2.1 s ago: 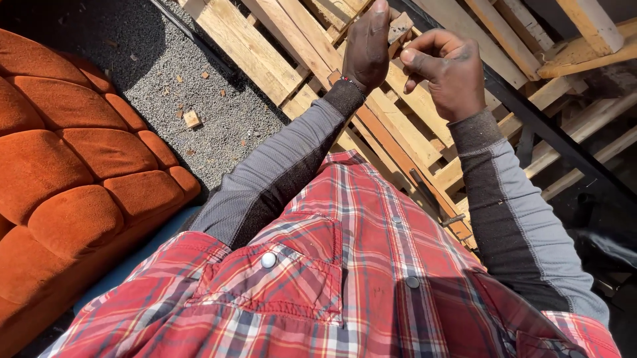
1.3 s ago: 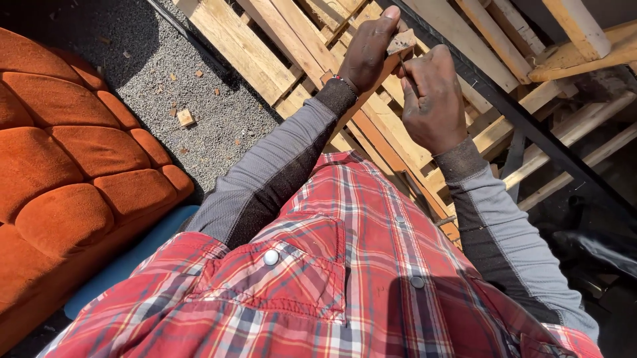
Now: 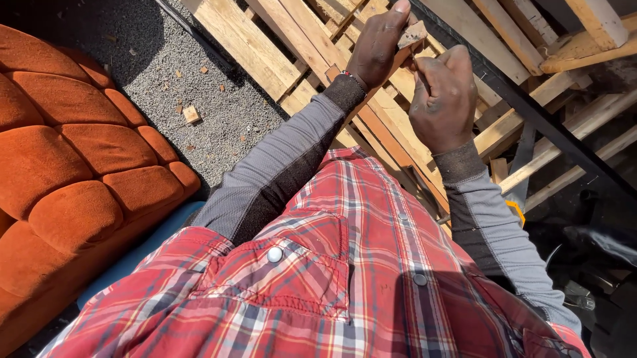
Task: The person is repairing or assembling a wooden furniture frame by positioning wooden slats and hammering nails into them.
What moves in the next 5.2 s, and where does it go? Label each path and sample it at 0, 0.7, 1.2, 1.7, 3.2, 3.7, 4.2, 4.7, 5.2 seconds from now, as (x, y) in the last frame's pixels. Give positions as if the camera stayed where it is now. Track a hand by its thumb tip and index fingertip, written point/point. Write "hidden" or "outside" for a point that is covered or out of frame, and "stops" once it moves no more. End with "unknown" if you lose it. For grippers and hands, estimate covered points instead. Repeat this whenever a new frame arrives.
wooden slat with nail holes in its end: (377, 86) (372, 93) (377, 93) hidden (327, 143) (322, 143) (317, 146) (328, 136) (296, 98)
thin metal nail: (413, 58) (405, 77) (411, 79) (429, 137) hidden hidden hidden hidden hidden
metal hammer with dark handle: (426, 195) (426, 195) (426, 195) (426, 195) (429, 196) (477, 179) (496, 186) (506, 198) (501, 189)
flat orange-brown wooden slat: (385, 139) (385, 139) (385, 139) (385, 139) (390, 154) (443, 130) (457, 159) (461, 162) (457, 135)
left hand: (404, 4)/(415, 50) (406, 12)/(412, 55) (413, 24)/(419, 61) unknown
right hand: (421, 75)/(415, 72) (403, 93)/(398, 87) (406, 100)/(399, 94) (426, 150)/(422, 144) (424, 186)/(409, 195) (478, 173)/(468, 177) (503, 181)/(486, 190) (510, 192)/(485, 204) (361, 183)/(370, 165)

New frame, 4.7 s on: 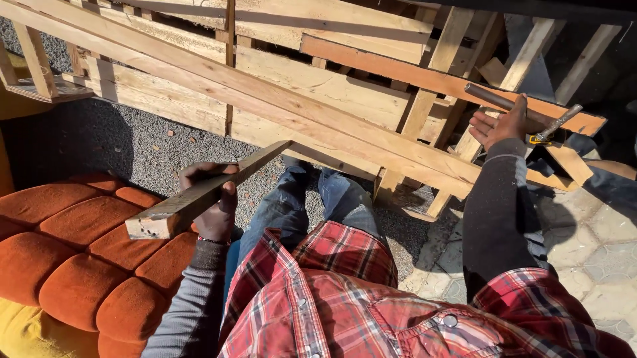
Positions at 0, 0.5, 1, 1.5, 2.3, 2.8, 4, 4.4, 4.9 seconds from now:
wooden slat with nail holes in its end: (227, 182) (174, 163) (179, 178) (188, 131) (207, 123) (207, 123) (207, 123) (207, 123) hidden
metal hammer with dark handle: (518, 108) (503, 103) stops
flat orange-brown wooden slat: (450, 85) (430, 54) stops
left hand: (227, 185)/(208, 170) (114, 147)/(136, 148) (64, 140)/(116, 162) (199, 186)/(207, 189) (188, 175)/(193, 179) (51, 127)/(92, 104) (179, 132)/(199, 118) (290, 193)/(296, 185) (449, 309)/(430, 291)
right hand: (523, 96)/(505, 119) (320, 189)/(329, 158) (321, 206)/(325, 179) (283, 169)/(297, 154) (293, 180)/(308, 174) (340, 207)/(343, 203) (317, 228)/(335, 224) (368, 258)/(382, 255) (443, 351)/(452, 349)

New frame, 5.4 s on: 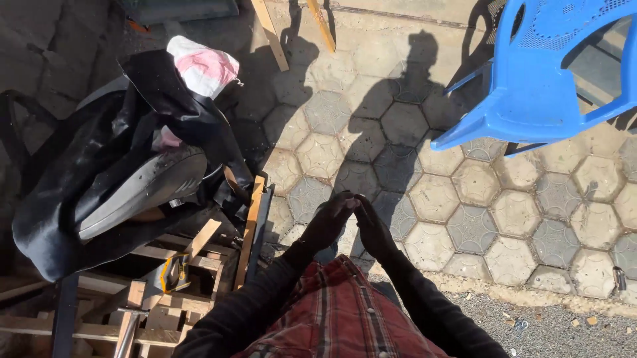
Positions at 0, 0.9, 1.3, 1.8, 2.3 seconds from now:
left hand: (351, 204)/(360, 193) outside outside outside outside
right hand: (354, 205)/(357, 193) outside outside outside outside

